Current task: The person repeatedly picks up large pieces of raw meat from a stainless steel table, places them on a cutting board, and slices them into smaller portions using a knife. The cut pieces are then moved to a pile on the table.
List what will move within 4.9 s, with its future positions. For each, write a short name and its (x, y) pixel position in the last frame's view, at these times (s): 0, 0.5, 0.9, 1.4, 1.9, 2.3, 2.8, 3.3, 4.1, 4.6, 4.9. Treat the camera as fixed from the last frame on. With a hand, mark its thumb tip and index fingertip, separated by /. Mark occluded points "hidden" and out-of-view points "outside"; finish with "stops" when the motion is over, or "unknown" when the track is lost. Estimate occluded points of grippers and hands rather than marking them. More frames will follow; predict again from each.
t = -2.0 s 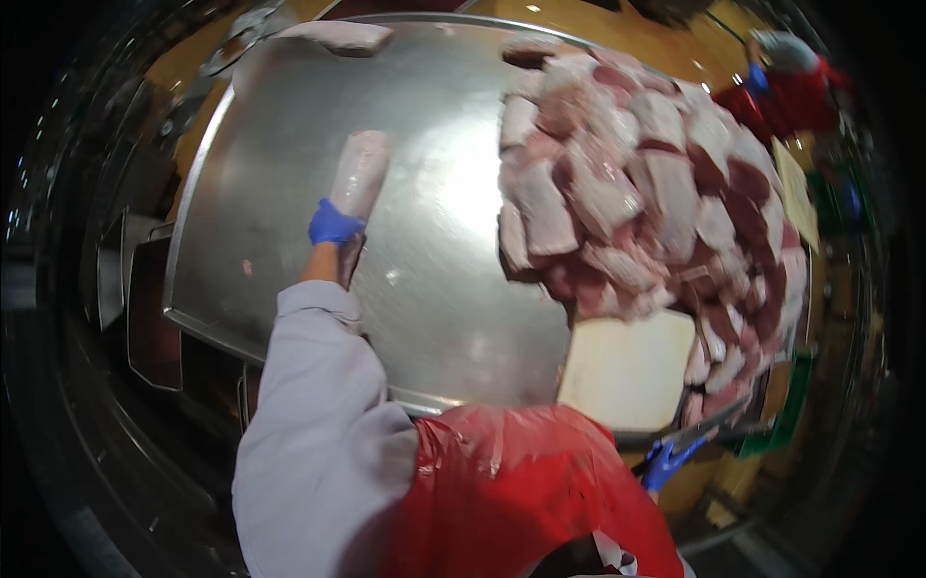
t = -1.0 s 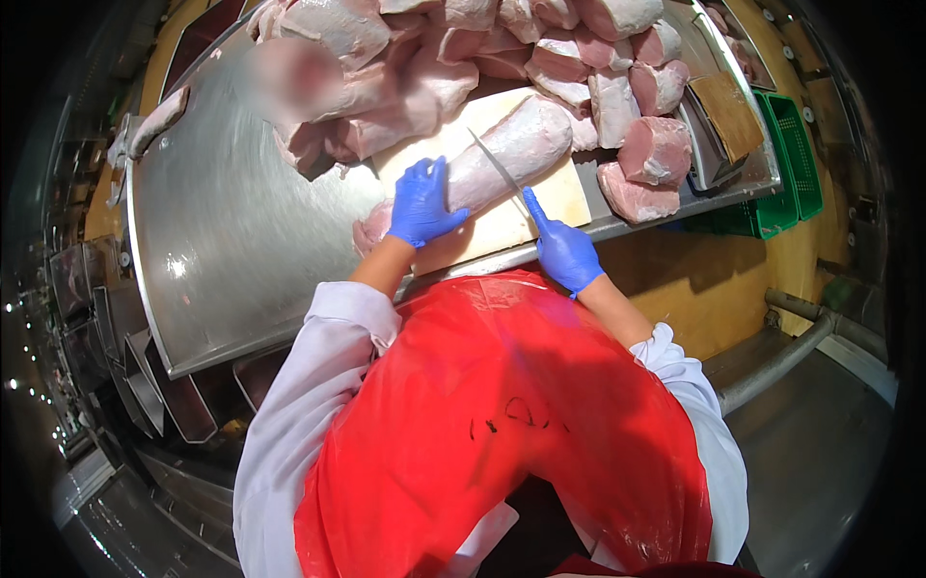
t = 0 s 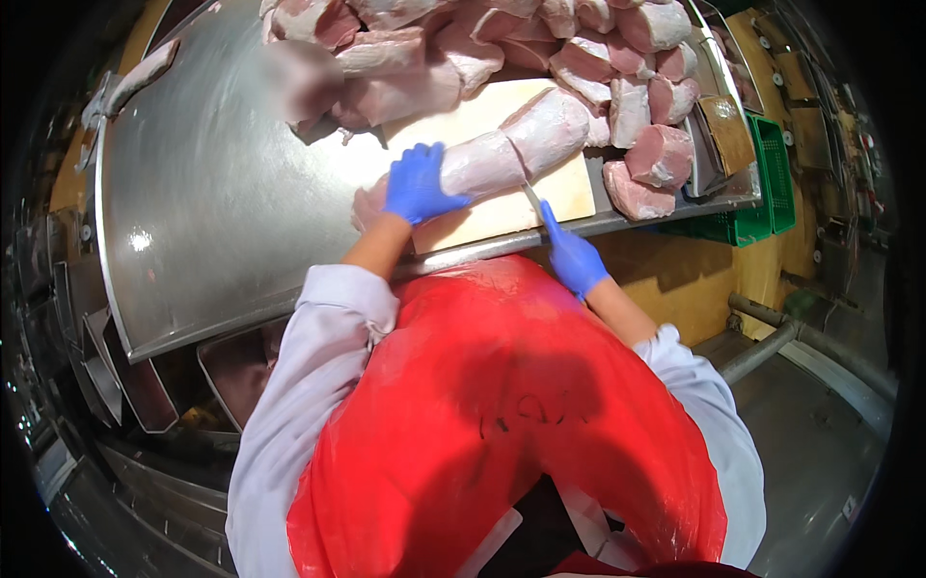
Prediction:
large butcher knife: (531, 197) (471, 206) (434, 164) (443, 200) (444, 212) (460, 229) (556, 239) (638, 223) (655, 238) (657, 224) (664, 237)
long raw pork loin: (470, 169) (460, 176) (467, 173) (456, 178) (462, 176) (469, 173) (469, 173) (471, 155) outside outside outside
tapered pork end piece: hidden hidden hidden hidden hidden (389, 197) (270, 359) hidden hidden hidden hidden
cut pork portion: (547, 130) (547, 130) (547, 130) (547, 130) (547, 130) (547, 130) (547, 130) (547, 130) (547, 130) (539, 122) (664, 95)
left hand: (457, 200)/(441, 149) (415, 229)/(396, 174) (417, 223)/(403, 175) (414, 227)/(397, 183) (412, 230)/(400, 185) (389, 213)/(368, 188) (289, 354)/(262, 327) (464, 183)/(447, 132) outside (529, 151)/(516, 101) (648, 105)/(649, 61)
right hand: (557, 249)/(547, 200) (525, 280)/(505, 224) (468, 227)/(453, 172) (480, 269)/(466, 210) (470, 263)/(458, 211) (495, 297)/(483, 246) (565, 289)/(576, 241) (626, 276)/(650, 238) (638, 281)/(666, 254) (644, 266)/(672, 237) (646, 279)/(674, 252)

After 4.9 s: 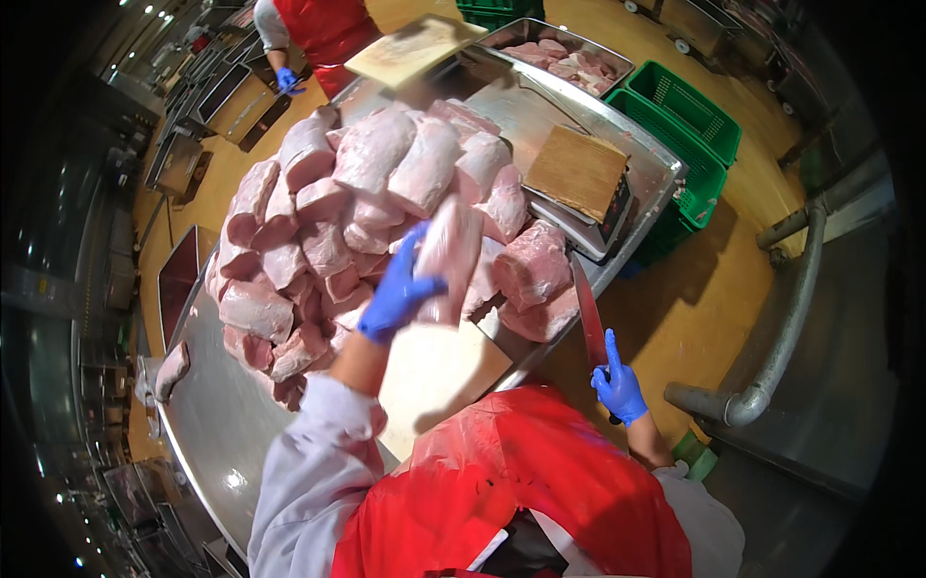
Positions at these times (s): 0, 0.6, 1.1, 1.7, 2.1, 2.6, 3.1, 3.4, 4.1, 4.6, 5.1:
large butcher knife: (592, 325) (658, 395) (640, 376) (616, 351) (598, 334) (551, 329) (493, 343) (519, 365) (508, 364) (529, 368) (554, 380)
long raw pork loin: (171, 370) (171, 370) (171, 370) (171, 370) (171, 370) (171, 370) (171, 370) (171, 370) (170, 375) (200, 412) (268, 442)
left hand: (443, 281)/(434, 223) (458, 121)/(444, 107) (522, 405)/(527, 380) (421, 450)/(417, 429) (515, 453)/(513, 430) (409, 429)/(401, 401) (244, 403)/(233, 403) (212, 362)/(193, 354) (195, 369)/(187, 360) (241, 435)/(232, 430) (315, 447)/(298, 416)
right hand: (598, 374)/(611, 330) (640, 424)/(669, 393) (624, 342)/(639, 300) (588, 369)/(602, 325) (594, 383)/(608, 338) (556, 377)/(564, 330) (493, 395)/(513, 352) (495, 392)/(525, 354) (486, 391)/(519, 356) (513, 407)/(542, 373) (536, 401)/(569, 371)

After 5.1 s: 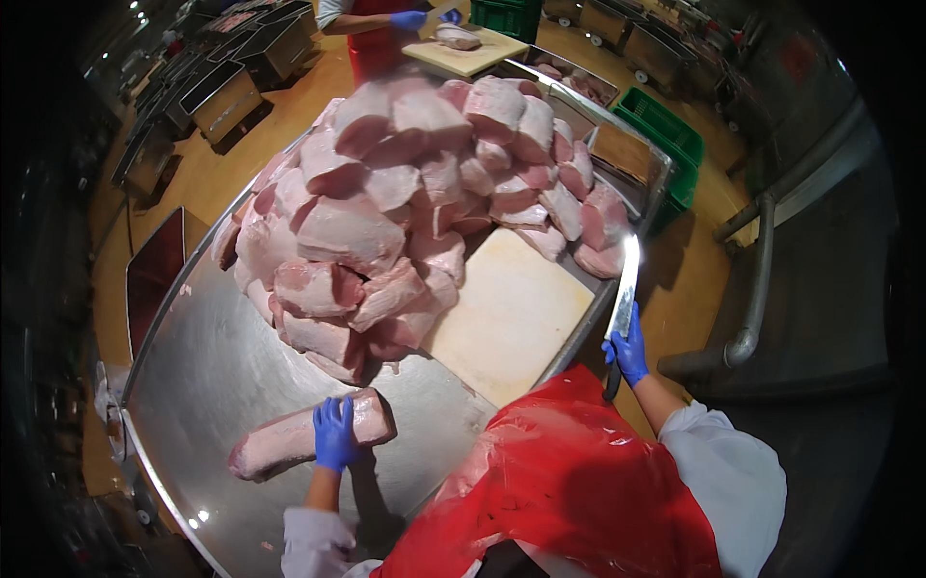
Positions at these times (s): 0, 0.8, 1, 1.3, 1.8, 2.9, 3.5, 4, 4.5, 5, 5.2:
large butcher knife: (622, 311) (649, 260) (610, 250) (551, 300) (535, 307) (573, 344) (487, 353) (462, 346) (547, 382) (599, 305) (632, 293)
long raw pork loin: (311, 435) (434, 388) (492, 330) (492, 325) (497, 323) (490, 343) (492, 338) (488, 342) (499, 328) (496, 321) (474, 337)
tapered pork end piece: hidden hidden hidden hidden hidden hidden hidden (467, 400) (438, 415) (396, 411) (396, 411)
left hand: (365, 439)/(345, 400) (478, 368)/(446, 339) (513, 337)/(486, 296) (497, 358)/(461, 323) (505, 345)/(486, 315) (487, 400)/(443, 375) (490, 399)/(447, 374) (492, 416)/(442, 389) (428, 418)/(397, 411) (517, 335)/(474, 302) (475, 338)/(456, 322)
right hand: (611, 332)/(632, 302) (649, 292)/(656, 257) (627, 287)/(621, 250) (592, 323)/(570, 292) (578, 335)/(548, 305) (619, 375)/(589, 342) (536, 383)/(506, 350) (523, 377)/(492, 349) (595, 392)/(564, 368) (618, 345)/(617, 300) (637, 324)/(638, 281)

